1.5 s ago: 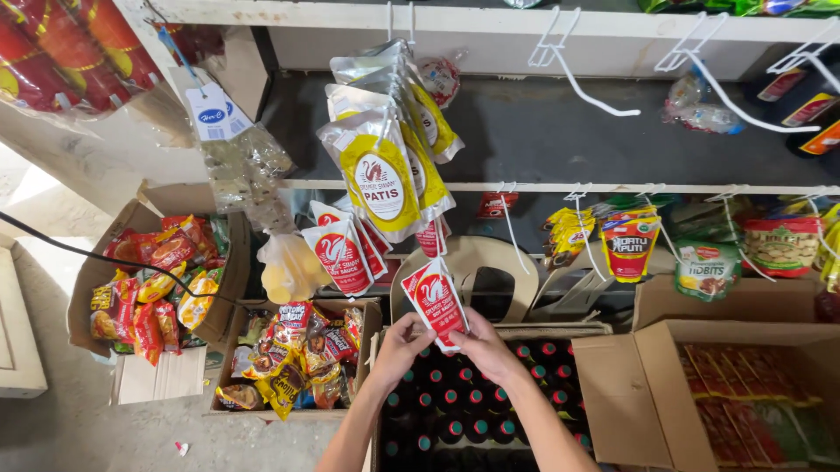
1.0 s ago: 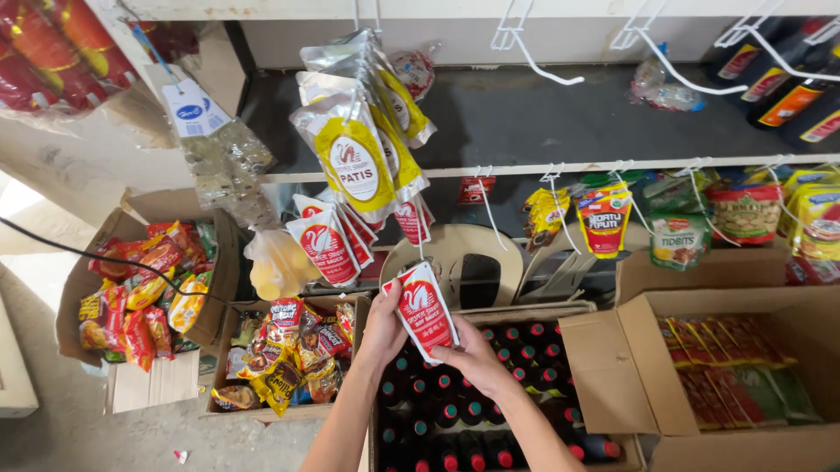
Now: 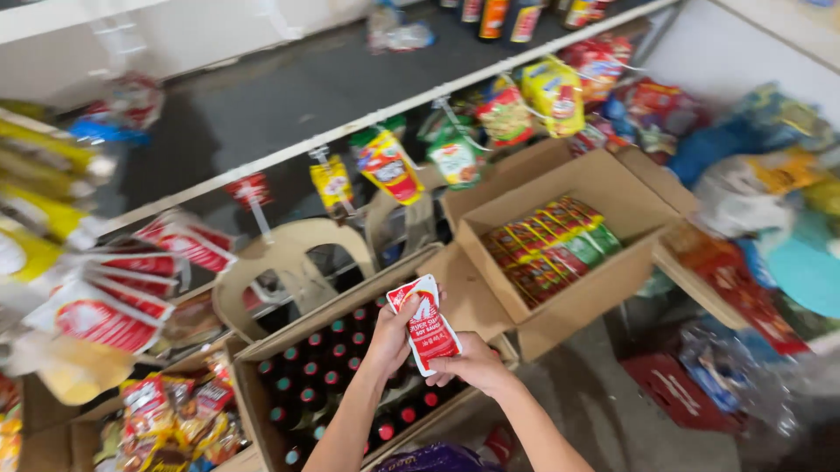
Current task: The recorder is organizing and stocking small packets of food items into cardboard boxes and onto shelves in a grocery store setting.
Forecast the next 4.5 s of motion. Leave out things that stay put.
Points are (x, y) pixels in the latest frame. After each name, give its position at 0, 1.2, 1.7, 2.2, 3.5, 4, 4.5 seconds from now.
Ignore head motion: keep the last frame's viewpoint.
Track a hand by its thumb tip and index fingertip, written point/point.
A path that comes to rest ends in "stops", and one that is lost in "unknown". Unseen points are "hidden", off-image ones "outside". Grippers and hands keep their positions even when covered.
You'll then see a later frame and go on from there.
red and white soy sauce pouches: (427, 326) (711, 328) (734, 293) (686, 228) (591, 245) (579, 253) (587, 244)
left hand: (415, 296)/(431, 286) (721, 302)/(728, 303) (736, 264)/(750, 276) (688, 206)/(698, 215) (587, 264)/(570, 269) (585, 266)/(567, 262) (591, 262)/(584, 266)
right hand: (431, 364)/(428, 359) (702, 350)/(687, 343) (737, 310)/(716, 304) (689, 235)/(673, 235) (588, 221)/(583, 227) (583, 245)/(574, 244) (602, 248)/(600, 248)

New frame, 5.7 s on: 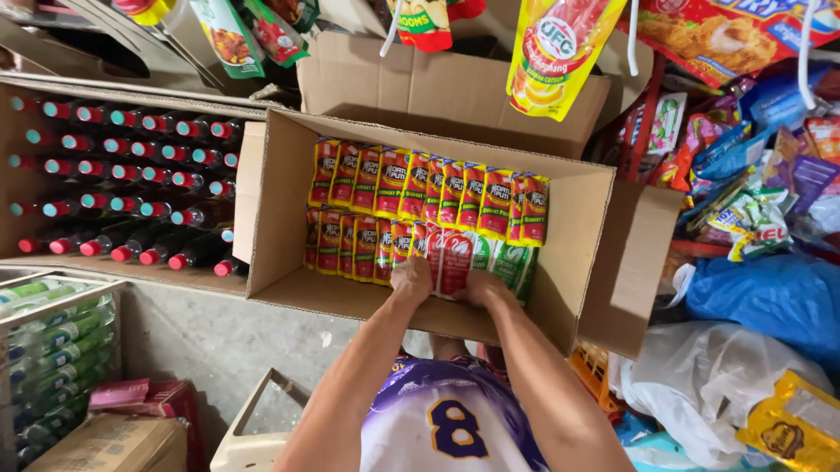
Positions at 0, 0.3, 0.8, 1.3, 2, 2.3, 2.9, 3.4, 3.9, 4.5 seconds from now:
red and white soy sauce pouches: (450, 262) (448, 264) (429, 268) stops
left hand: (422, 279)/(421, 277) (417, 278)/(415, 275) (418, 277)/(412, 280) (250, 302)/(273, 283) outside/(14, 385) outside outside outside outside outside
right hand: (453, 297)/(464, 289) (452, 301)/(469, 294) (422, 272)/(429, 272) (315, 267)/(317, 294) (56, 340)/(74, 368) outside outside outside outside outside

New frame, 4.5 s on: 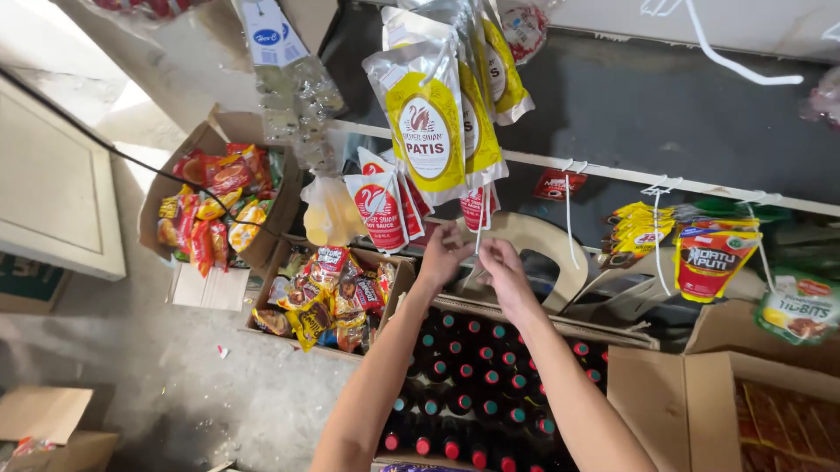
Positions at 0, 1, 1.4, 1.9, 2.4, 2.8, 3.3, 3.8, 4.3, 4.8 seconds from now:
red and white soy sauce pouches: (475, 206) (470, 244) (466, 272) (471, 311) (538, 361) (696, 464) outside outside outside outside
left hand: (473, 249)/(456, 226) (487, 290)/(471, 257) (442, 243)/(464, 241) (453, 263)/(486, 262) (526, 313)/(553, 316) (707, 438)/(711, 422) outside outside outside outside
right hand: (485, 252)/(481, 246) (472, 268)/(477, 255) (466, 299)/(472, 289) (465, 344)/(466, 326) (524, 403)/(516, 390) outside outside outside outside outside

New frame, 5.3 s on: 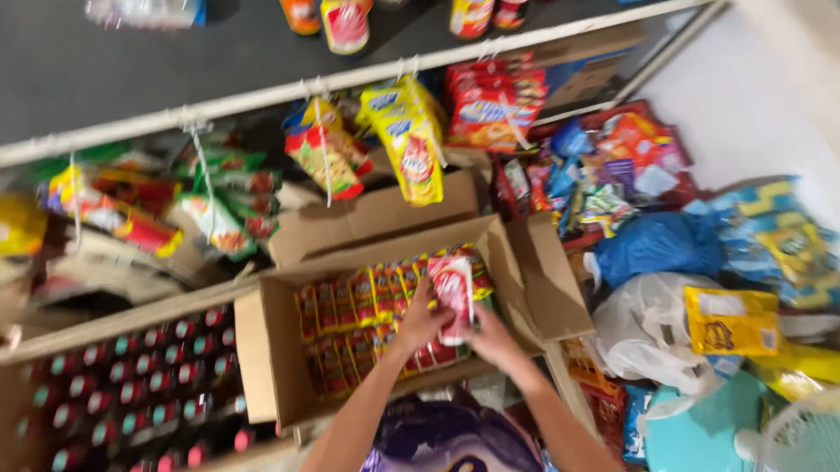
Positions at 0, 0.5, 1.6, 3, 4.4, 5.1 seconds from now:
red and white soy sauce pouches: (453, 298) (467, 306) (451, 320) (446, 331) stops
left hand: (456, 310)/(433, 272) (477, 319)/(445, 277) (449, 334)/(441, 301) (400, 325)/(376, 318) outside outside
right hand: (455, 330)/(458, 304) (476, 306)/(471, 270) (460, 322)/(450, 293) (434, 314)/(428, 279) outside outside

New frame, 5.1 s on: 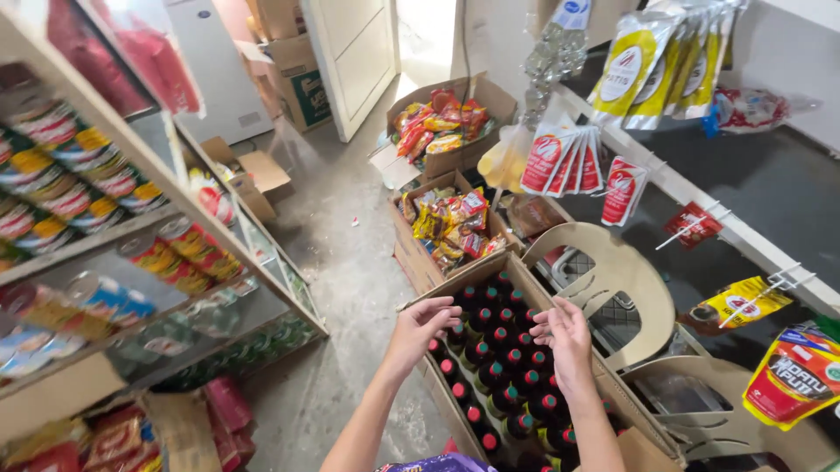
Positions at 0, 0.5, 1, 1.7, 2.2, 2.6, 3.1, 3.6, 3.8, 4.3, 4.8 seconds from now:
red and white soy sauce pouches: (621, 193) (621, 193) (621, 193) (621, 193) (594, 203) (574, 177) (560, 163) (548, 188) (567, 211) (653, 384) outside
left hand: (446, 311)/(452, 298) (489, 265)/(497, 259) (521, 230)/(529, 231) (583, 226)/(590, 222) (582, 230)/(589, 230) (573, 208)/(579, 199) (567, 185)/(581, 198) (553, 209)/(571, 229) (571, 228)/(588, 251) (643, 380)/(661, 401) outside
right hand: (554, 312)/(553, 299) (575, 285)/(575, 277) (571, 267)/(575, 263) (586, 239)/(630, 226) (571, 225)/(604, 222) (547, 218)/(560, 215) (529, 211)/(541, 209) (507, 247)/(511, 249) (510, 277)/(514, 278) (558, 408)/(554, 412) outside

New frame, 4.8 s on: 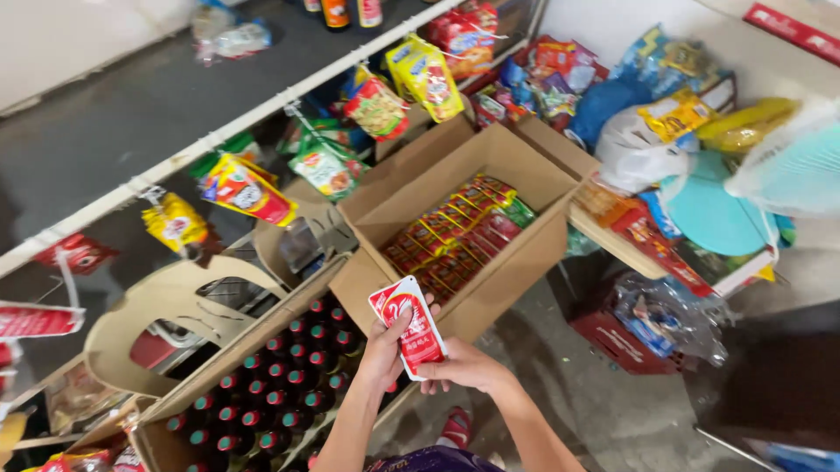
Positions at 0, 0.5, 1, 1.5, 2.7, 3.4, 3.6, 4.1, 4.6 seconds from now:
red and white soy sauce pouches: (412, 328) (528, 297) (564, 206) (528, 142) (506, 198) (503, 201) (503, 220) (509, 202) (512, 213)
left hand: (406, 311)/(418, 297) (510, 283)/(522, 277) (546, 204)/(555, 201) (503, 140)/(519, 142) (507, 193)/(472, 199) (513, 201)/(480, 181) (494, 200)/(469, 203) (503, 228)/(495, 235) (505, 227)/(497, 235)
right hand: (416, 372)/(418, 377) (514, 341)/(507, 347) (550, 254)/(541, 261) (530, 190)/(522, 196) (518, 219)/(511, 223) (518, 238)/(514, 236) (517, 229)/(510, 223) (523, 222)/(508, 211) (510, 222)/(513, 218)

